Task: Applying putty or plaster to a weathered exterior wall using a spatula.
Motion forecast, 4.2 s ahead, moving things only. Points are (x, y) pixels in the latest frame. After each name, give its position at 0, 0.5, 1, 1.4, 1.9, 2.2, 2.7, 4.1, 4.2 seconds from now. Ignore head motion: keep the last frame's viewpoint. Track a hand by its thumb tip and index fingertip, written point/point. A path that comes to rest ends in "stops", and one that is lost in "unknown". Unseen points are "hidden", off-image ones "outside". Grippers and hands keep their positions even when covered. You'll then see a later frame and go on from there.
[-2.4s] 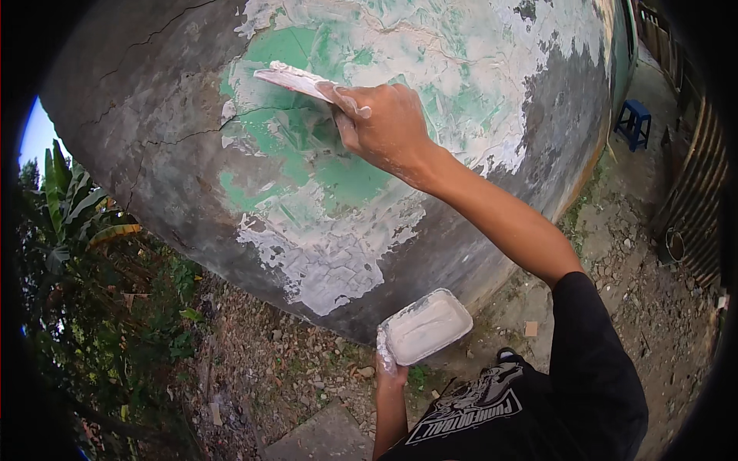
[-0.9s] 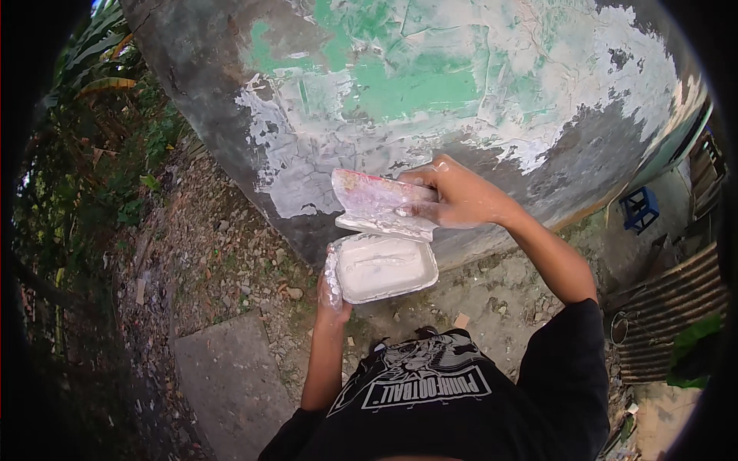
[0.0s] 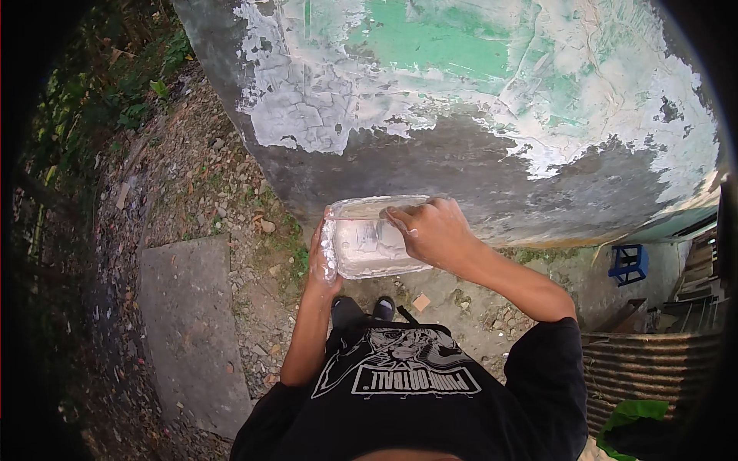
clear plastic tub of white putty: (378, 237) (360, 244) (345, 237) (361, 230) (414, 183) (463, 139) (477, 142) (430, 173) (429, 173)
pink putty-smeared plastic scraper: (378, 220) (359, 233) (338, 242) (373, 190) (448, 101) outside outside outside outside
left hand: (323, 219)/(345, 212) (309, 221)/(333, 219) (294, 211)/(321, 211) (306, 189)/(333, 188) (351, 143)/(378, 139) (397, 102)/(417, 97) (419, 118)/(435, 113) (370, 141)/(397, 140) (368, 142)/(395, 141)
right hand: (407, 228)/(392, 212) (386, 241)/(376, 227) (366, 254)/(353, 229) (392, 209)/(390, 184) (492, 114)/(476, 91) unknown

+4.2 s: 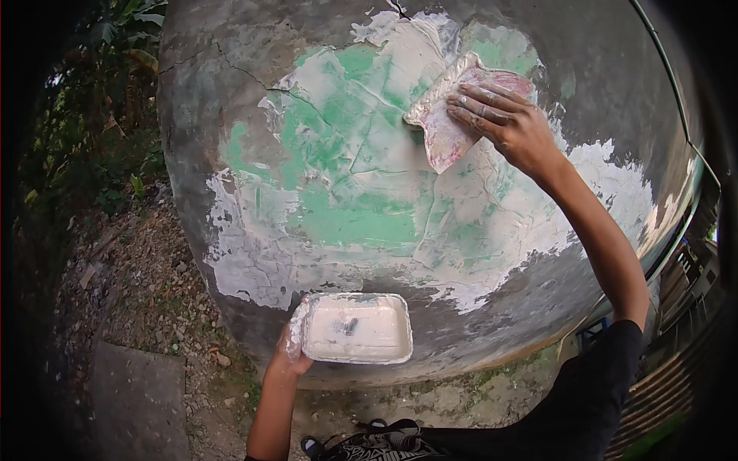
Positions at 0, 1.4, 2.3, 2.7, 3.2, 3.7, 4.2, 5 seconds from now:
clear plastic tub of white putty: (356, 328) (347, 331) (363, 338) (377, 339) (374, 336) (378, 335) (377, 332) (362, 336)
pink putty-smeared plastic scraper: (464, 113) (459, 112) (516, 103) (434, 70) (448, 105) (510, 53) (480, 44) (462, 27)
left hand: (305, 304)/(328, 302) (295, 308)/(316, 306) (312, 312)/(333, 310) (329, 315)/(347, 311) (324, 312)/(345, 309) (331, 313)/(349, 309) (329, 309)/(350, 307) (314, 312)/(334, 309)
right hand: (483, 125)/(453, 103) (474, 124)/(446, 107) (533, 111)/(507, 99) (469, 74)/(429, 58) (467, 118)/(434, 108) (532, 65)/(503, 50) (499, 50)/(473, 43) (478, 25)/(449, 19)

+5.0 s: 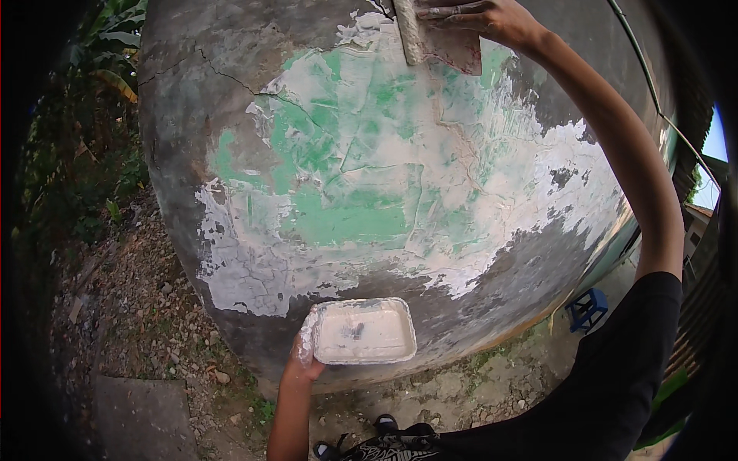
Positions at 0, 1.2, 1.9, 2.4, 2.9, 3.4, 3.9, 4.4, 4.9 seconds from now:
clear plastic tub of white putty: (364, 331) (354, 346) (350, 358) (361, 351) (368, 349) (391, 357) (390, 355) (368, 338) (361, 312)
pink putty-smeared plastic scraper: (442, 25) (381, 244) (359, 364) (370, 353) (380, 342) (405, 341) (394, 337) (406, 304) (367, 278)
left hand: (314, 314)/(333, 308) (304, 327)/(327, 325) (307, 352)/(323, 346) (316, 345)/(332, 340) (325, 345)/(338, 341) (347, 343)/(359, 339) (345, 329)/(358, 327) (320, 320)/(338, 317) (297, 302)/(312, 291)
right hand: (457, 23)/(429, 17) (445, 250)/(385, 215) (390, 366)/(351, 361) (402, 356)/(367, 348) (408, 347)/(379, 336) (426, 329)/(399, 342) (418, 333)/(407, 340) (421, 294)/(408, 294) (395, 273)/(378, 256)

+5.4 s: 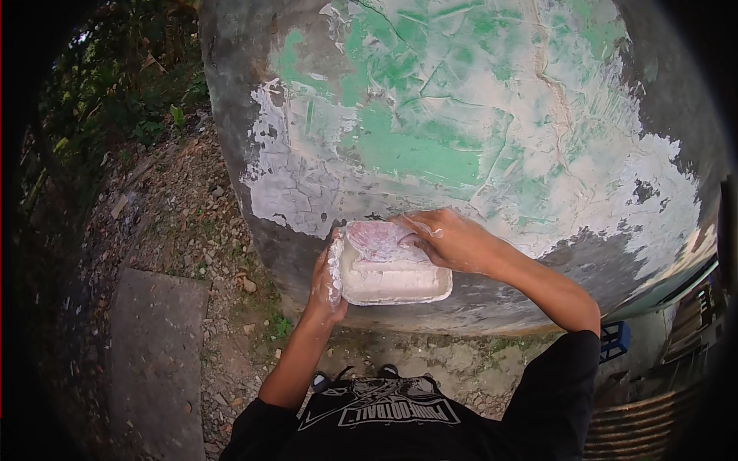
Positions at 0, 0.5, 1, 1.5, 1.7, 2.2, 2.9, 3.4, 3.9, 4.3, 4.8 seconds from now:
clear plastic tub of white putty: (395, 267) (387, 268) (421, 135) (438, 87) (436, 91) (425, 112) (408, 126) (401, 181) (407, 176) (447, 43) (444, 55)
pink putty-smeared plastic scraper: (387, 244) (375, 242) (460, 5) outside outside outside outside (395, 140) (409, 128) outside outside
left hand: (332, 242)/(351, 233) (327, 244)/(350, 239) (332, 85)/(366, 92) (349, 30)/(385, 43) (350, 41)/(384, 51) (347, 60)/(378, 71) (327, 73)/(362, 85) (320, 116)/(352, 118) (330, 110)/(362, 116) outside outside/(394, 10)
right hand: (411, 242)/(391, 217) (402, 241)/(382, 218) outside outside unknown

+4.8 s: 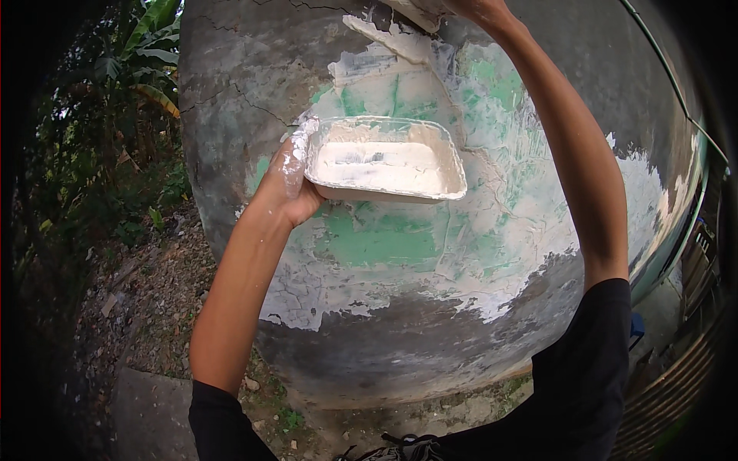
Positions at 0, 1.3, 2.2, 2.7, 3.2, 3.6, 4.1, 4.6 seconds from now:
clear plastic tub of white putty: (384, 160) (382, 174) (371, 180) (365, 185) (374, 183) (379, 184) (378, 188) (371, 193)
pink putty-smeared plastic scraper: (417, 9) (365, 8) outside (387, 32) outside (357, 1) (348, 12) outside
left hand: (313, 121)/(339, 127) (310, 135)/(337, 143) (294, 139)/(324, 147) (287, 146)/(316, 151) (299, 142)/(324, 147) (305, 142)/(331, 149) (305, 145)/(331, 152) (299, 150)/(327, 157)
right hand: outside outside outside (399, 17)/(384, 3) outside outside outside outside

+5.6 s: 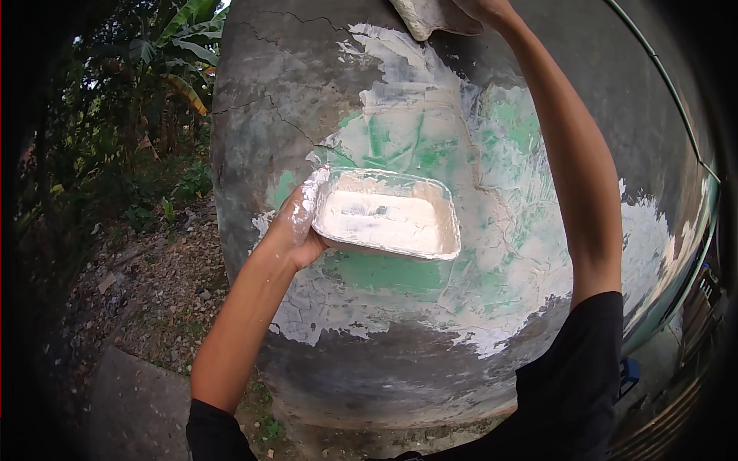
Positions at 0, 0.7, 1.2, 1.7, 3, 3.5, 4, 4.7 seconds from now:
clear plastic tub of white putty: (386, 214) (344, 216) (376, 216) (388, 221) (406, 228) (401, 232) (404, 234) (413, 237)
pink putty-smeared plastic scraper: (434, 15) (450, 1) outside (439, 31) (386, 28) (402, 45) (404, 50) (406, 104)
left hand: (324, 170)/(345, 178) (284, 175)/(309, 181) (317, 168)/(341, 177) (327, 171)/(350, 180) (349, 176)/(372, 189) (350, 177)/(373, 192) (351, 180)/(372, 194) (361, 186)/(382, 199)
right hand: outside outside outside (459, 16)/(476, 13) (406, 3)/outside (426, 18)/(435, 12) (424, 30)/(432, 17) (429, 85)/(409, 63)

